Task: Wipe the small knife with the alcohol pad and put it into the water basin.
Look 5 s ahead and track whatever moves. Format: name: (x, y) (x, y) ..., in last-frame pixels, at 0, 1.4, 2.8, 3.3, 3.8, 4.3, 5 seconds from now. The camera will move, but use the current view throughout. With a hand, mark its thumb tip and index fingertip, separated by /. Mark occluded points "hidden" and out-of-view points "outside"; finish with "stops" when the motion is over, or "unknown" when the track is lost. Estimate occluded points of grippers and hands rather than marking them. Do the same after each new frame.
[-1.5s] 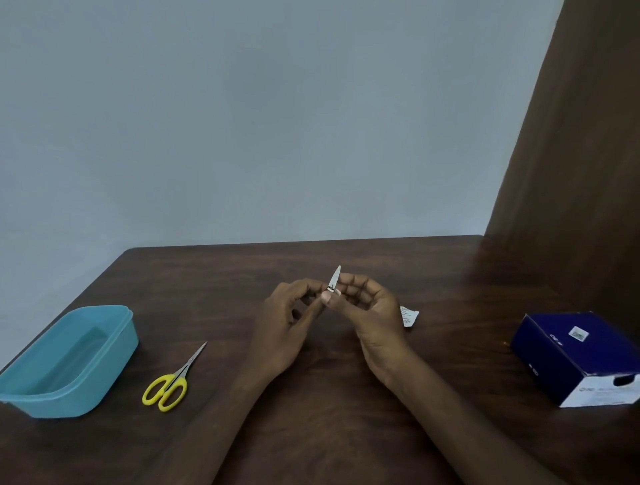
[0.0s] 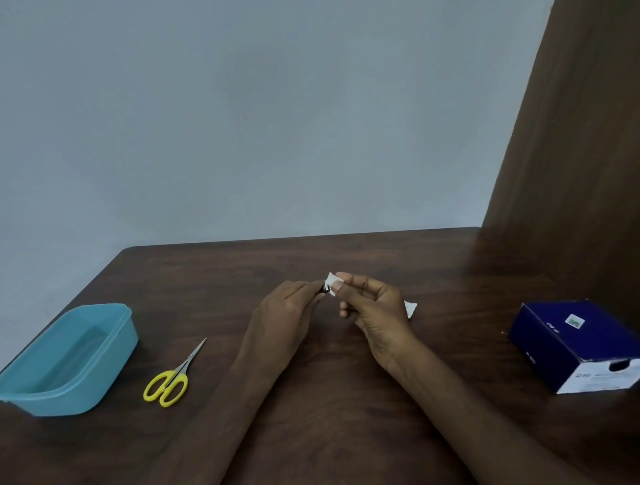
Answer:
white alcohol pad: (333, 281) (332, 295) (330, 280) (338, 279) (338, 283) (342, 281) (326, 288)
left hand: (318, 292)/(320, 281) (319, 296)/(330, 295) (314, 290)/(314, 284) (317, 294)/(318, 288) (319, 298)/(319, 293) (318, 295)/(319, 289) (318, 295)/(321, 285)

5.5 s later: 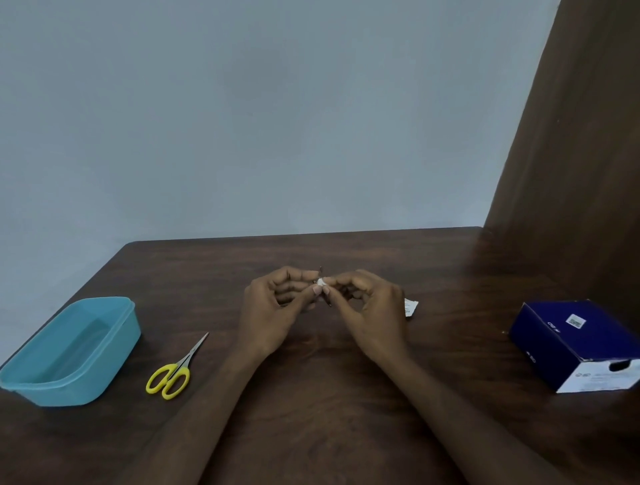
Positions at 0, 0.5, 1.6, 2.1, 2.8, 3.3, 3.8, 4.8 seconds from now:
small metal knife: (319, 279) (321, 287) (313, 288) (306, 284) (312, 286) (309, 282) (311, 280) (321, 291)
white alcohol pad: (321, 284) (327, 294) (339, 286) (314, 302) (321, 293) (324, 293) (337, 279) (328, 281)
left hand: (319, 290)/(316, 279) (319, 287)/(316, 281) (311, 287)/(316, 280) (314, 279)/(307, 296) (312, 277)/(313, 296) (304, 272)/(310, 291) (302, 269)/(308, 285) (314, 280)/(320, 295)
right hand: (327, 285)/(327, 281) (333, 294)/(332, 294) (341, 284)/(347, 292) (321, 299)/(324, 303) (327, 289)/(329, 295) (330, 289)/(335, 295) (345, 277)/(350, 287) (337, 283)/(336, 286)

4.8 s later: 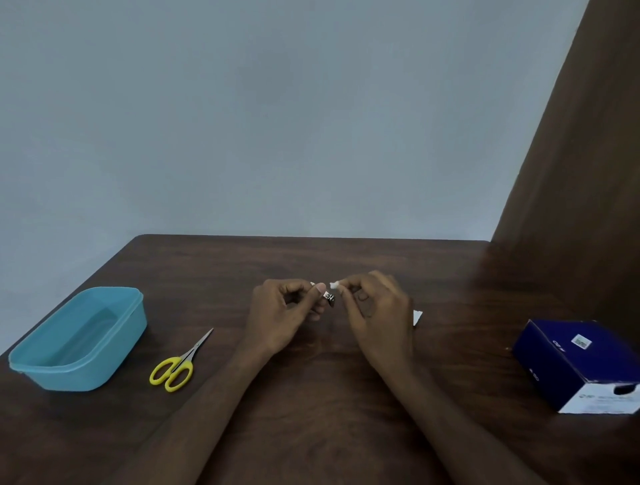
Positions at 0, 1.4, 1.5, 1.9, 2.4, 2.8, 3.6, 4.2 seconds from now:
small metal knife: (327, 295) (335, 293) (335, 295) (331, 291) (325, 283) (316, 278) (79, 299) hidden
white alcohol pad: (335, 286) (349, 269) (343, 274) (353, 275) (332, 285) (323, 295) (281, 338) (293, 338)
left hand: (321, 284)/(325, 299) (331, 299)/(334, 285) (331, 301)/(334, 287) (327, 296)/(327, 282) (326, 292)/(320, 274) (317, 284)/(316, 272) (69, 293)/(86, 285) (93, 333)/(101, 325)
right hand: (343, 288)/(342, 291) (354, 270)/(353, 271) (350, 273)/(353, 275) (361, 277)/(364, 279) (334, 286)/(339, 291) (326, 296)/(329, 302) (283, 341)/(295, 348) (292, 340)/(304, 347)

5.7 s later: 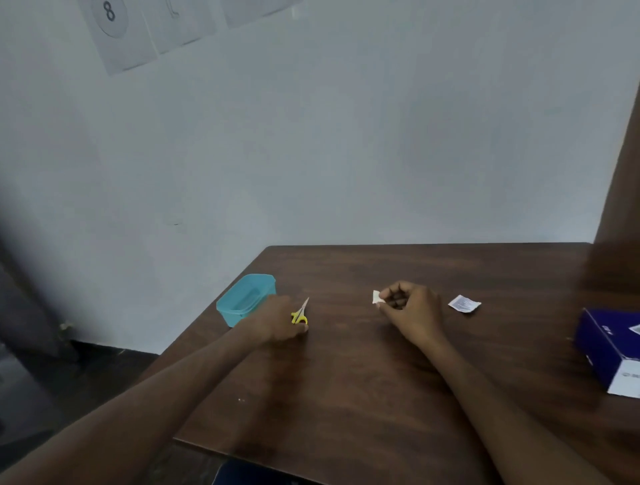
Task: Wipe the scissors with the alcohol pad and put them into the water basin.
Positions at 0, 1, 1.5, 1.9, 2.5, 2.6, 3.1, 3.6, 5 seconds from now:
white alcohol pad: (377, 297) (405, 282) (394, 278) (395, 276) (395, 282) (400, 278) stops
yellow-handled scissors: (301, 314) (389, 286) (392, 288) (394, 291) (395, 296) (397, 298) (398, 300) (397, 299) (388, 290)
left hand: (306, 324)/(287, 321) (380, 287)/(386, 293) (392, 285)/(390, 292) (397, 291)/(387, 296) (398, 297)/(386, 301) (399, 299)/(387, 304) (398, 299)/(389, 304) (399, 301)/(393, 304) (392, 290)/(386, 303)
right hand: (377, 308)/(382, 302) (408, 279)/(404, 276) (398, 277)/(404, 278) (398, 273)/(406, 277) (398, 279)/(405, 280) (400, 277)/(408, 278) (400, 278)/(405, 279) (399, 277)/(406, 279) (402, 277)/(410, 266)

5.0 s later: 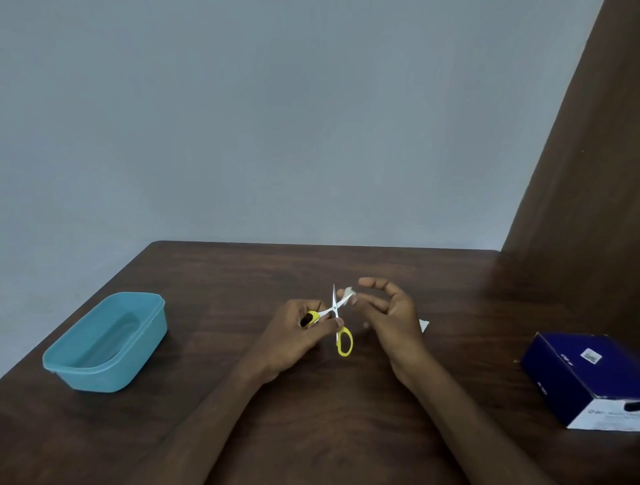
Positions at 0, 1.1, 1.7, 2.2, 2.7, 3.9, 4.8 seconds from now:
white alcohol pad: (349, 295) hidden hidden (343, 298) (339, 297) (327, 308) (326, 308)
yellow-handled scissors: (333, 314) (322, 296) (326, 305) (330, 311) (331, 311) (333, 317) (334, 319)
left hand: (342, 317)/(331, 332) (321, 285)/(325, 318) (322, 298)/(326, 290) (322, 303)/(322, 303) (315, 289)/(318, 296) (322, 300)/(320, 303) (321, 299)/(319, 304)
right hand: (351, 297)/(360, 283) (321, 317)/(324, 323) (350, 295)/(349, 310) (344, 298)/(348, 292) (343, 295)/(344, 293) (334, 305)/(335, 305) (333, 311)/(335, 309)

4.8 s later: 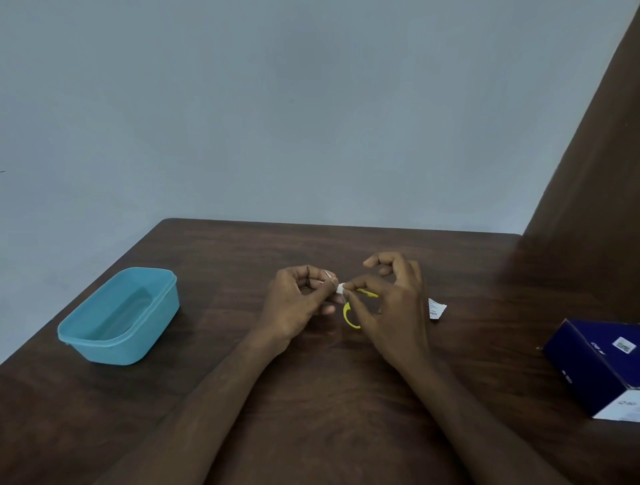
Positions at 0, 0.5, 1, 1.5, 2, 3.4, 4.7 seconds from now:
white alcohol pad: (341, 289) (362, 276) (362, 277) (363, 279) (361, 297) (337, 311) (338, 296)
yellow-handled scissors: (348, 300) (346, 294) (345, 294) (344, 292) (341, 290) (339, 290) (333, 278)
left hand: (335, 280)/(333, 285) (335, 279)/(333, 285) (332, 280)/(330, 287) (330, 277)/(330, 281) (327, 273)/(327, 279) (324, 277)/(324, 283) (326, 270)/(319, 262)
right hand: (348, 292)/(350, 290) (367, 278)/(370, 278) (371, 287)/(375, 292) (369, 281)/(370, 283) (365, 294)/(372, 297) (346, 313)/(351, 313) (352, 296)/(354, 300)

